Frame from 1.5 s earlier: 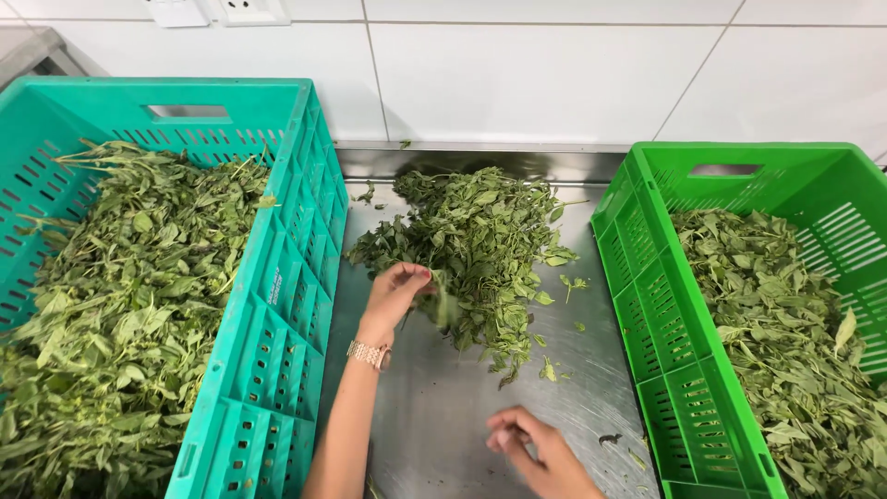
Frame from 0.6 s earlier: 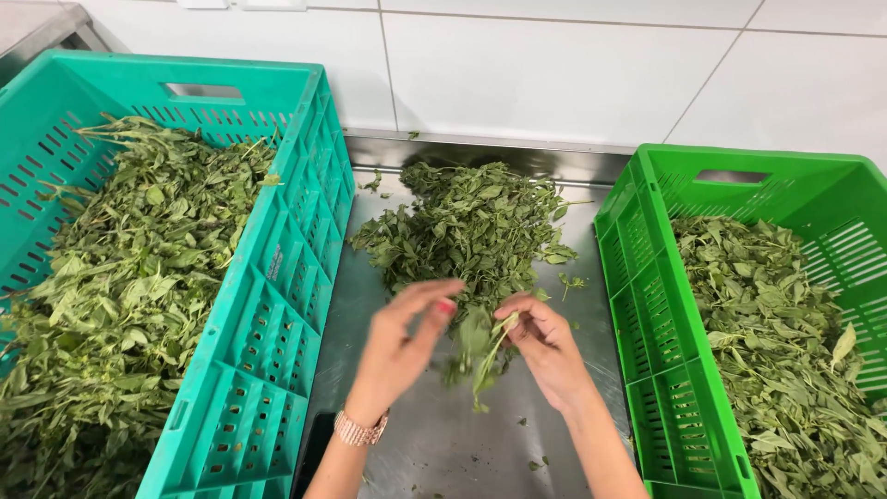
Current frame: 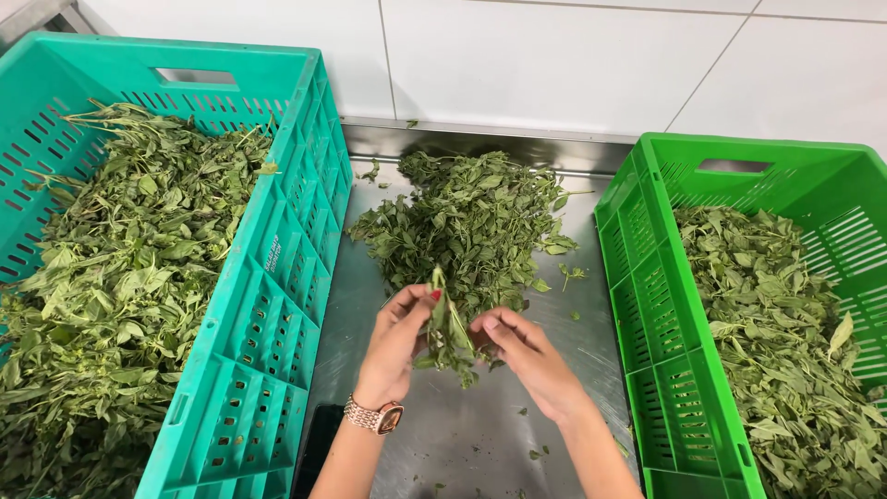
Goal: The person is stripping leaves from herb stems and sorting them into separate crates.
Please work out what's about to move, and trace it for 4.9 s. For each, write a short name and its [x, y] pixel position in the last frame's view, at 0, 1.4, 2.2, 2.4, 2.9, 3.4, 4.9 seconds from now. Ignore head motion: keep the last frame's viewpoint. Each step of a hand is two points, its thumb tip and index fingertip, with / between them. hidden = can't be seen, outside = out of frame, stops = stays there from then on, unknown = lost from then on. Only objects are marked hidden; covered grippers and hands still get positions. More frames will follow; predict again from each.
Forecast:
leafy herb sprig: [449, 327] [426, 331] [427, 335] [427, 335] [437, 335] [432, 331] [453, 316]
left hand: [432, 302]/[441, 298] [404, 297]/[417, 293] [402, 305]/[415, 296] [403, 304]/[420, 293] [408, 295]/[418, 297] [399, 296]/[413, 294] [425, 285]/[443, 283]
right hand: [490, 322]/[475, 330] [485, 352]/[476, 354] unknown

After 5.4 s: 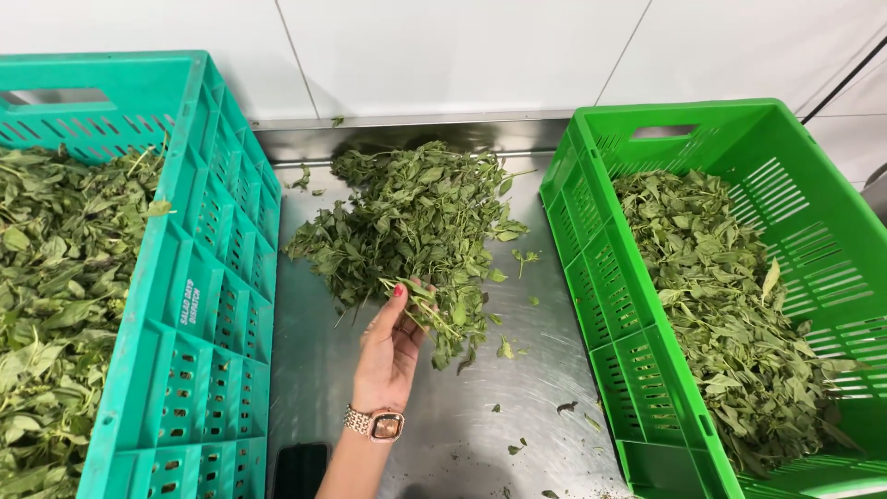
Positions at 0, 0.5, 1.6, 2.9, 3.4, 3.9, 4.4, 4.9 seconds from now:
leafy herb sprig: [434, 316] [439, 316] [438, 373] [440, 356] [445, 360] [458, 383] [455, 378] [441, 374]
left hand: [398, 294]/[413, 289] [404, 298]/[407, 305] [427, 338]/[440, 339] [417, 326]/[435, 333] [425, 309]/[426, 339] [450, 345]/[453, 346] [454, 361]/[455, 359] [460, 359]/[455, 353]

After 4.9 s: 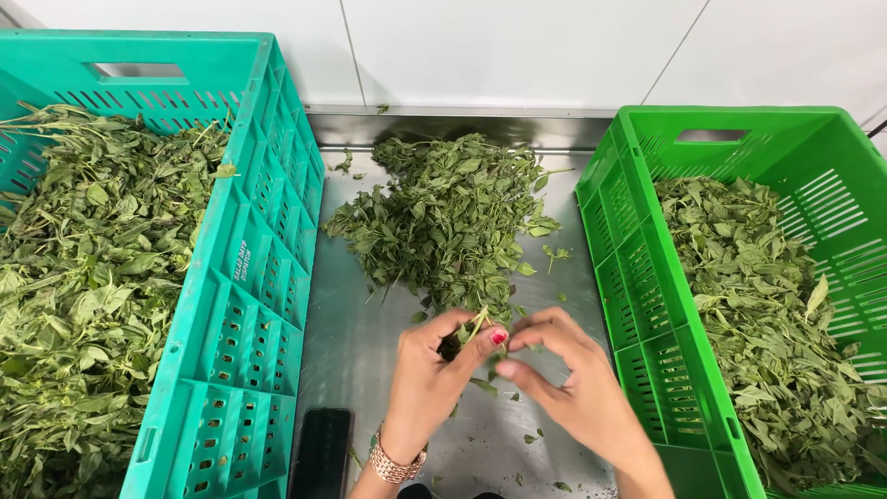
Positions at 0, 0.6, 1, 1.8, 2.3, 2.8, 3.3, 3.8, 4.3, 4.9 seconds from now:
leafy herb sprig: [477, 347] [468, 329] [463, 325] [482, 333] [467, 316] [461, 316] [467, 325] [397, 316] [431, 334] [449, 362]
handful of herb leaves: hidden hidden hidden hidden hidden [487, 370] [490, 392] [474, 396] [483, 330] [491, 329]
left hand: [496, 334]/[491, 329] [479, 320]/[469, 319] [475, 313]/[457, 324] [481, 303]/[474, 304] [466, 289]/[461, 290] [455, 292]/[450, 294] [457, 311]/[457, 306] [378, 280]/[396, 270] [424, 308]/[437, 288] [449, 332]/[463, 317]
right hand: [502, 370]/[509, 346] [483, 355]/[505, 325] [492, 349]/[490, 335] [510, 334]/[503, 330] [491, 334]/[479, 334] [483, 374]/[492, 359] [491, 372]/[493, 374] [476, 381]/[472, 381] [462, 334]/[456, 335] [478, 329]/[483, 324]

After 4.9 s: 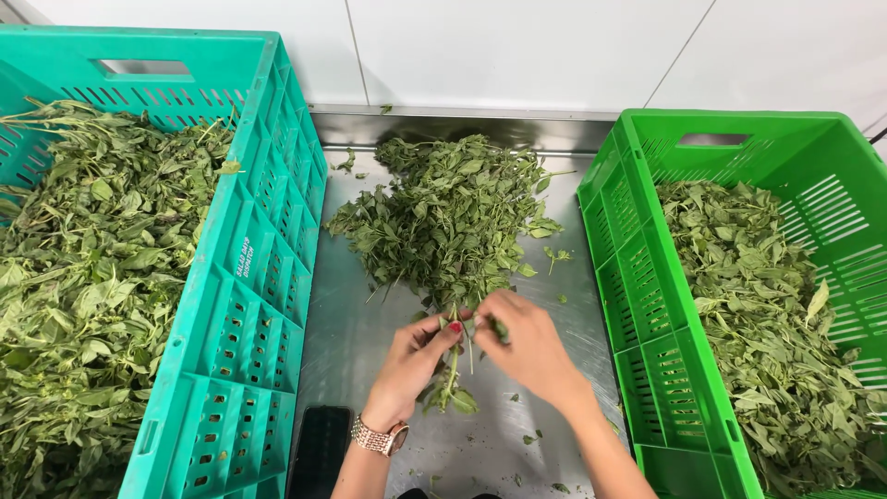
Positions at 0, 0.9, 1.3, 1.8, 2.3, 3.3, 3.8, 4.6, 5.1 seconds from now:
leafy herb sprig: [453, 360] [461, 341] [484, 352] [463, 348] [453, 355] [457, 369] [440, 353] [424, 331] [428, 332]
handful of herb leaves: [496, 328] [491, 330] [511, 325] [511, 335] hidden hidden [507, 347] [481, 383] [470, 363]
left hand: [453, 330]/[467, 316] [446, 318]/[449, 283] [457, 333]/[457, 316] [454, 319]/[450, 319] [449, 318]/[436, 330] [453, 328]/[463, 311] [435, 307]/[447, 292] [410, 290]/[430, 286] [429, 302]/[446, 300]
right hand: [483, 328]/[488, 323] [466, 328]/[466, 302] [485, 326]/[483, 325] [478, 344]/[478, 354] [460, 363]/[474, 349] [458, 355]/[464, 356] [494, 317]/[492, 328] [447, 344]/[441, 364] [454, 329]/[450, 341]

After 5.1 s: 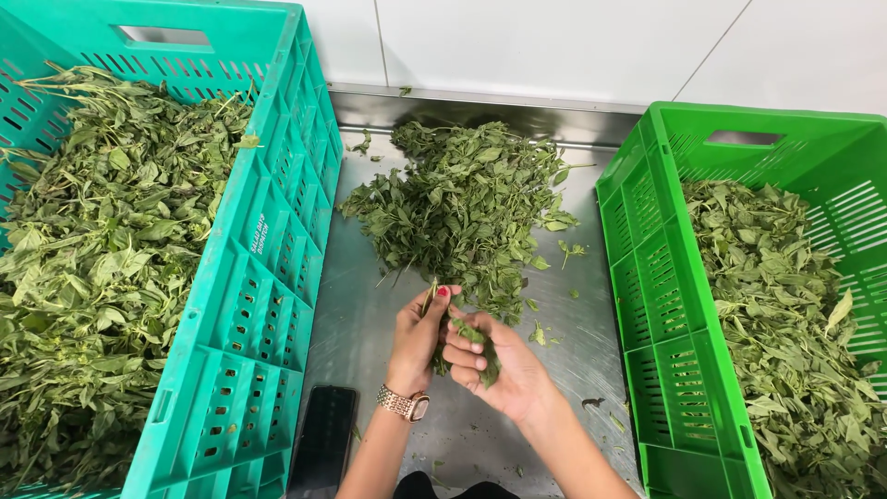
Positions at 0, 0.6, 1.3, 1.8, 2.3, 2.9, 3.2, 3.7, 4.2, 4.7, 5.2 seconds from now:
leafy herb sprig: [441, 322] [435, 309] [441, 315] [456, 312] [467, 324] [480, 345] [483, 348] [480, 341] [479, 339] [486, 342] [469, 339]
handful of herb leaves: [482, 355] [477, 365] [662, 277] hidden hidden hidden hidden hidden hidden hidden hidden
left hand: [443, 292]/[459, 290] [425, 274]/[441, 272] [436, 271]/[458, 269] [438, 274]/[463, 263] [457, 284]/[479, 272] [468, 297]/[480, 287] [479, 303]/[486, 290] [473, 298]/[482, 286] [451, 291]/[465, 282] [462, 297]/[478, 286] [451, 297]/[463, 291]
right hand: [468, 320]/[462, 332] [464, 329]/[466, 346] [682, 257]/[683, 250] [789, 271]/[786, 268] [502, 336]/[487, 318] [497, 336]/[483, 319] [488, 342]/[487, 325] [537, 315]/[536, 306] [838, 348]/[841, 338] [686, 304]/[681, 296] [496, 388]/[498, 357]

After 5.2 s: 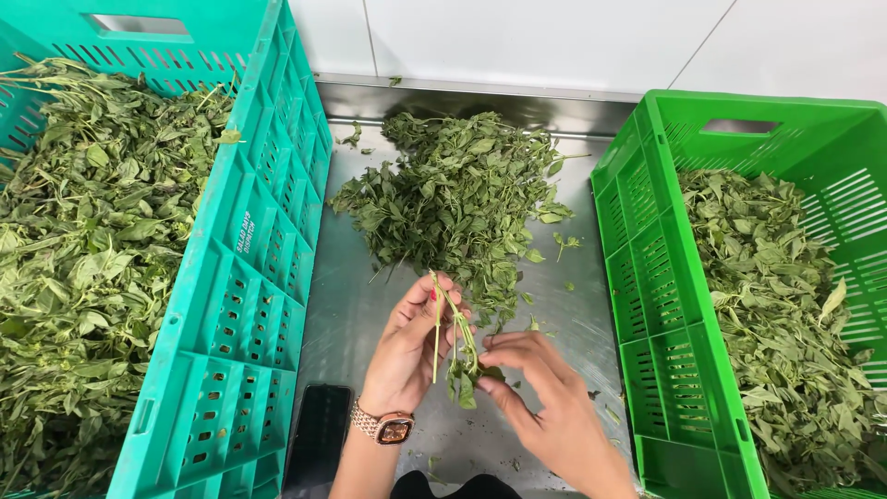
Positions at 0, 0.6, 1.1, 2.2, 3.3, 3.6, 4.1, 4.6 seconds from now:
leafy herb sprig: [456, 338] [455, 341] [449, 331] [461, 330] [459, 316] [461, 316] [393, 285] [436, 315]
small tuft of herb leaves: hidden hidden hidden hidden [461, 352] [462, 358] [488, 421] hidden
left hand: [438, 296]/[450, 289] [443, 299]/[455, 292] [437, 295]/[439, 280] [463, 318]/[467, 299] [453, 308]/[459, 301] [456, 308]/[460, 302] [383, 278]/[387, 277] [426, 303]/[424, 303]
right hand: [484, 388]/[486, 357] [523, 373]/[510, 363] [842, 357]/[848, 348] [475, 353]/[469, 342] [477, 340]/[462, 334] [477, 341]/[479, 347] [488, 397]/[495, 406] [842, 385]/[851, 364]

